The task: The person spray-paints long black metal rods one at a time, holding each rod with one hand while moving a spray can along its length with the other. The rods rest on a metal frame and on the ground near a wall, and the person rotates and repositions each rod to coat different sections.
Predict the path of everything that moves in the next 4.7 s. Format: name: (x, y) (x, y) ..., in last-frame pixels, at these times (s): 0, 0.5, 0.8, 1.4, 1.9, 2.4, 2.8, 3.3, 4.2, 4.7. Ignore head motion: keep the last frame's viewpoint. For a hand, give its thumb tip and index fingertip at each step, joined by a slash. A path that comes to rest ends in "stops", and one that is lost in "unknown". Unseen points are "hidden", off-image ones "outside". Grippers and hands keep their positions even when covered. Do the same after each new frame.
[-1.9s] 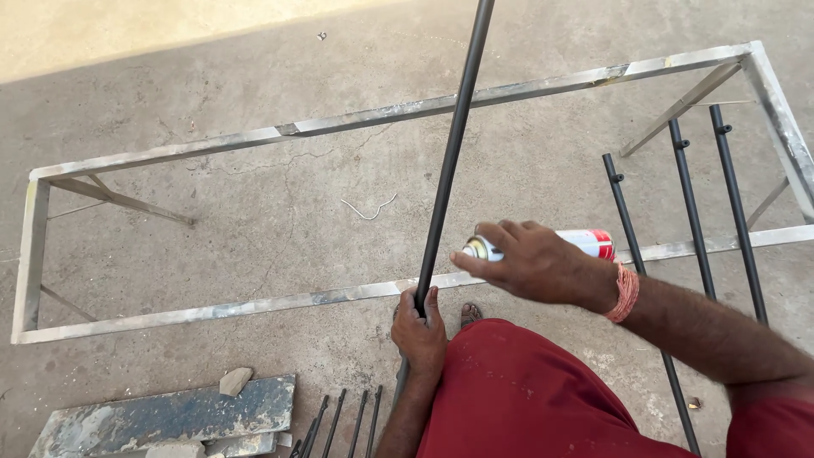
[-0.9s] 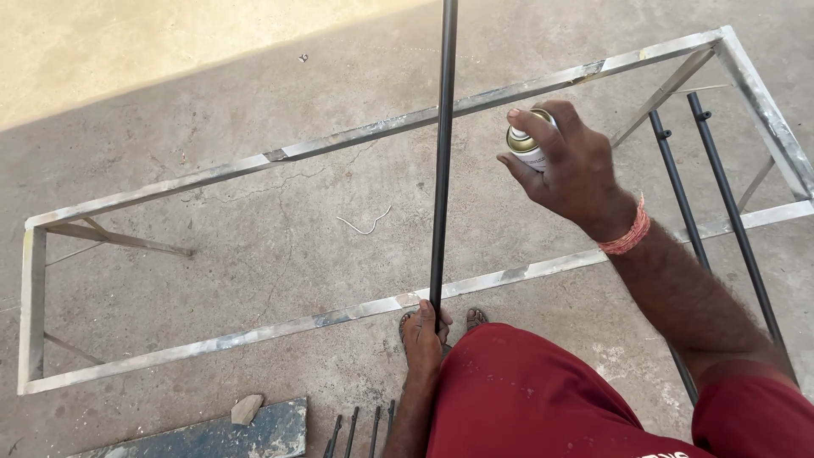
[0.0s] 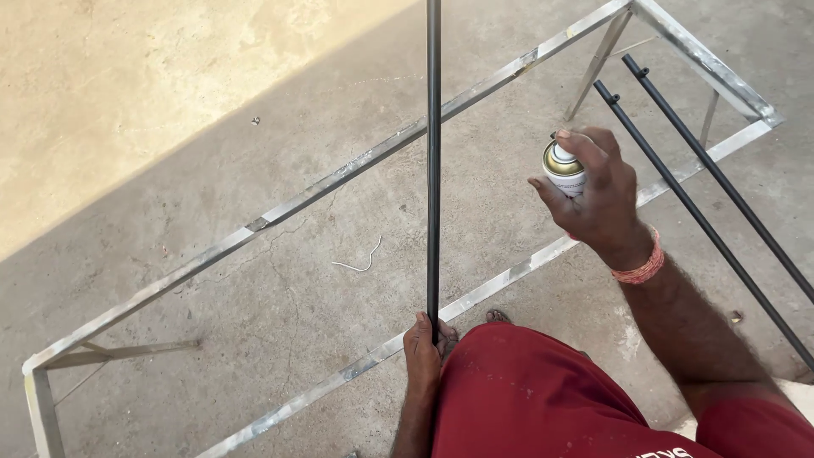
white and red spray paint can: (567, 176) (604, 332) (631, 390) outside outside outside outside outside outside outside
long black metal rod: (434, 165) (509, 164) (624, 192) (647, 268) (648, 370) (636, 385) (637, 372) (636, 370) (617, 365) (615, 362)
left hand: (419, 313)/(448, 333) (495, 235)/(515, 248) (632, 259)/(645, 248) (696, 372)/(691, 346) (695, 430)/(686, 415) (676, 416)/(671, 415) (670, 399)/(667, 397) (665, 398)/(664, 397) (648, 397)/(644, 395) (649, 399)/(644, 395)
right hand: (529, 180)/(571, 138) (569, 320)/(622, 276) (597, 365)/(662, 336) outside outside outside outside outside/(741, 452) outside/(732, 449) outside

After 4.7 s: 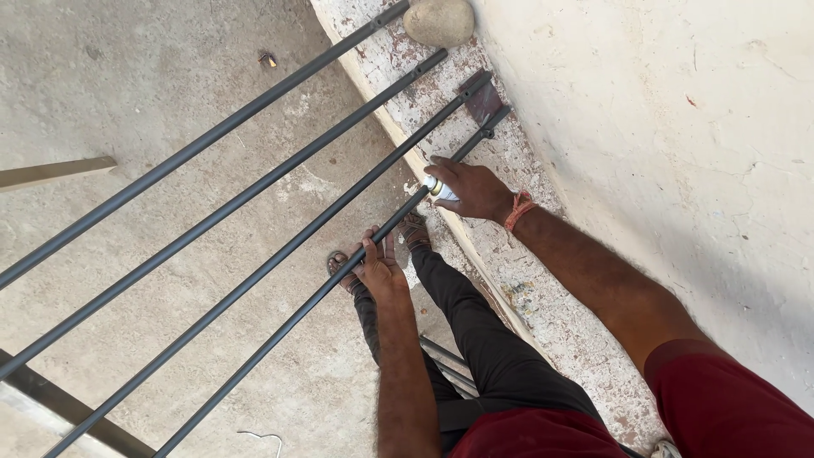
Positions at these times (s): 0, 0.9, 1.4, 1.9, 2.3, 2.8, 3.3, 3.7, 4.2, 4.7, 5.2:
white and red spray paint can: (444, 191) (486, 171) (491, 222) (480, 256) (481, 258) (479, 259) (480, 261) (473, 258) (558, 283) (809, 336) outside
long black metal rod: (324, 290) (321, 305) (315, 314) (318, 319) (320, 318) (320, 316) (324, 316) (352, 286) stops
left hand: (366, 241)/(362, 240) (370, 245)/(366, 247) (373, 244)/(370, 246) (373, 246)/(374, 246) (374, 248)/(373, 248) (373, 247)/(373, 247) (374, 248)/(372, 246) (404, 273)/(403, 271) (411, 262)/(424, 278) (691, 364)/(658, 307) (757, 388)/(728, 358)
right hand: (438, 206)/(430, 168) (479, 186)/(480, 150) (480, 235)/(484, 201) (470, 268)/(469, 234) (470, 271)/(469, 237) (471, 271)/(468, 236) (472, 273)/(469, 241) (467, 275)/(460, 238) (529, 256)/(517, 195) outside outside

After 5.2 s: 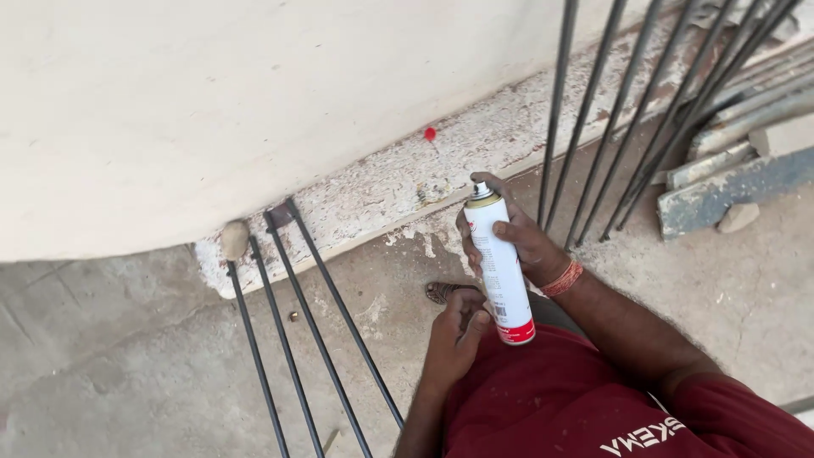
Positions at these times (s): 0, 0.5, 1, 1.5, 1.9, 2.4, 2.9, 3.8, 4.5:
white and red spray paint can: (500, 267) (724, 224) (689, 310) (654, 387) (535, 412) (433, 351) (422, 397) outside outside
long black metal rod: (556, 108) (556, 108) (556, 108) (462, 129) (456, 111) (442, 107) (469, 203) (687, 399) outside
left hand: (486, 311)/(480, 299) (467, 254)/(466, 253) (378, 161)/(373, 166) (434, 141)/(440, 135) (440, 143)/(438, 142) (421, 111)/(425, 98) (413, 126)/(408, 111) (606, 357)/(587, 350) outside
right hand: (496, 225)/(471, 173) (785, 192)/(752, 177) (735, 298)/(700, 271) (731, 403)/(722, 388) (582, 440)/outside (465, 392)/(469, 428) (456, 456)/outside outside outside

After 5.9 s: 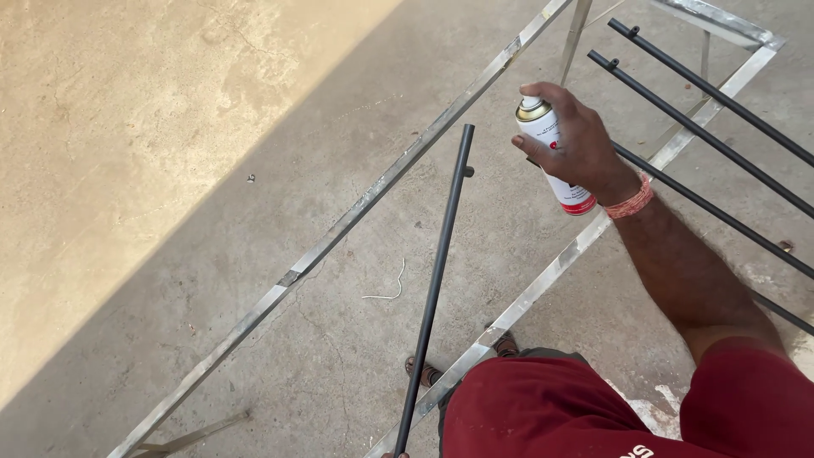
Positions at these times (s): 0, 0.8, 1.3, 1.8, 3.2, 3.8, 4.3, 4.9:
white and red spray paint can: (556, 155) (565, 162) (528, 202) (536, 234) (521, 231) (514, 236) (548, 206) (564, 206)
right hand: (515, 141)/(529, 87) (526, 143)/(545, 98) (496, 212)/(489, 182) (497, 245)/(488, 218) (485, 239)/(479, 212) (476, 242)/(467, 219) (501, 208)/(492, 187) (514, 192)/(516, 142)

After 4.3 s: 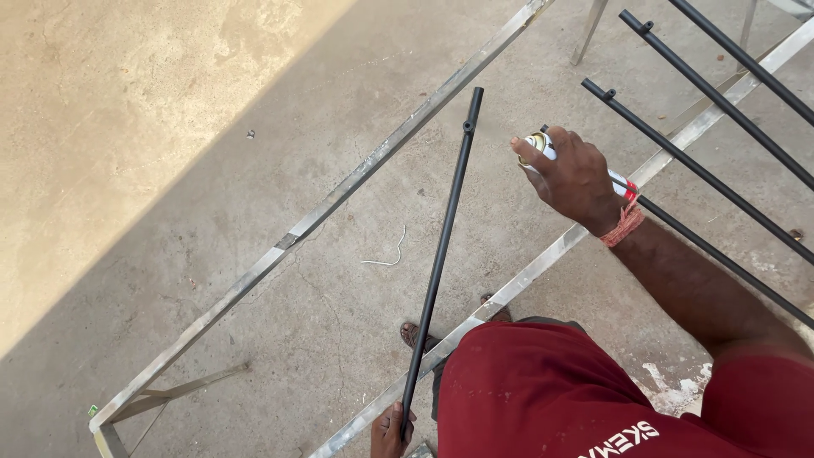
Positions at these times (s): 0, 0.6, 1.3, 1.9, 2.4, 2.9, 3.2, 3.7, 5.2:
white and red spray paint can: (572, 169) (589, 170) (544, 188) (546, 133) (541, 139) (513, 251) (547, 100) (525, 215) (530, 162)
long black metal rod: (439, 261) (427, 265) (432, 242) (437, 234) (435, 231) (436, 229) (435, 228) (434, 229) (422, 242)
left hand: (396, 401)/(413, 417) (380, 411)/(383, 415) (388, 400)/(391, 408) (393, 398)/(399, 406) (400, 391)/(399, 401) (401, 390)/(401, 398) (400, 393)/(410, 401) (398, 389)/(417, 401) (400, 367)/(425, 381)
right hand: (522, 170)/(513, 146) (537, 153)/(543, 97) (501, 193)/(497, 166) (517, 137)/(529, 104) (506, 139)/(509, 109) (466, 272)/(441, 261) (517, 108)/(527, 78) (476, 230)/(461, 213) (501, 160)/(516, 130)

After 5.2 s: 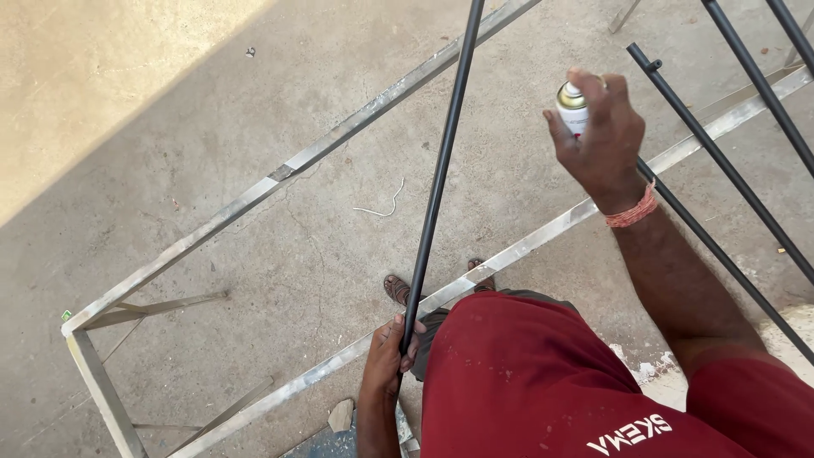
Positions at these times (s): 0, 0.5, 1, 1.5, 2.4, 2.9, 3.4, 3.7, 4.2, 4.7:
white and red spray paint can: (581, 114) (583, 162) (505, 244) (514, 164) (518, 218) (550, 65) (550, 68) outside (548, 140) (631, 17)
long black metal rod: (438, 191) (436, 189) (436, 186) (433, 190) (427, 206) (433, 202) (432, 202) (436, 198) (434, 193) (443, 190)
left hand: (398, 313)/(421, 330) (406, 335)/(406, 357) (407, 326)/(416, 349) (409, 328)/(412, 340) (409, 328)/(403, 332) (409, 329)/(401, 336) (409, 331)/(398, 337) (409, 331)/(397, 337) (408, 326)/(399, 333) (412, 323)/(403, 330)
right hand: (546, 109)/(577, 74) (551, 132)/(588, 90) (464, 258)/(450, 237) (479, 173)/(478, 143) (469, 248)/(446, 236) (520, 71)/(529, 33) (514, 77)/(516, 39) outside (487, 155)/(470, 131) outside

